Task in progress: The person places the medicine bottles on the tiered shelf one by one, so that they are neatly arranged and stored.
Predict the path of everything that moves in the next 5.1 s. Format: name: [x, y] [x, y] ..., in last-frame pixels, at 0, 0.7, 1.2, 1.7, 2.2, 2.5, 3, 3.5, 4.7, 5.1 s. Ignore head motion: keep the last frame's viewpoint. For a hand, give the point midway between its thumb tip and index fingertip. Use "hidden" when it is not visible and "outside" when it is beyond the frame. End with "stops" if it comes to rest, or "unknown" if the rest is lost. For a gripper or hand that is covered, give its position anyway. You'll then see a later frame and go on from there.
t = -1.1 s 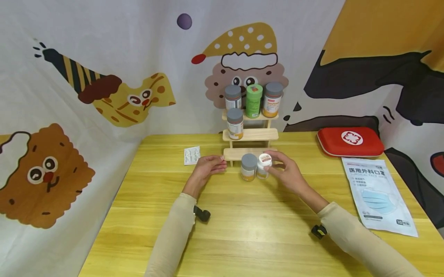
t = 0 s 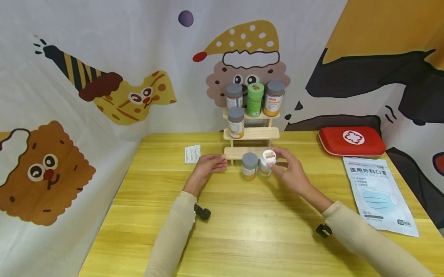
white medicine bottle with white cap: [267, 162] [271, 143] [266, 131] [261, 125] [258, 122] stops
right hand: [270, 157] [274, 136] [270, 124] [266, 118] [261, 113] [262, 113] [260, 112] [265, 115] [258, 153] [253, 159]

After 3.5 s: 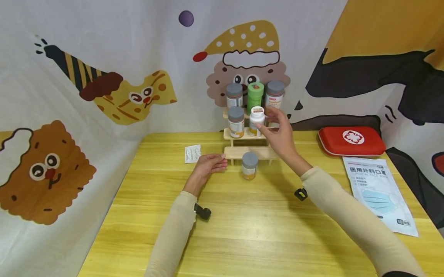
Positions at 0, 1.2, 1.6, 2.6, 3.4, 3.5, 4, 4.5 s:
gray-capped bottle with orange and white label: [249, 165] [249, 165] [249, 166] [249, 166] [255, 166] [257, 164] [273, 142] [276, 127]
right hand: [265, 115] [258, 152] [253, 159] [251, 162] [257, 159] [260, 157] [276, 135] [281, 121]

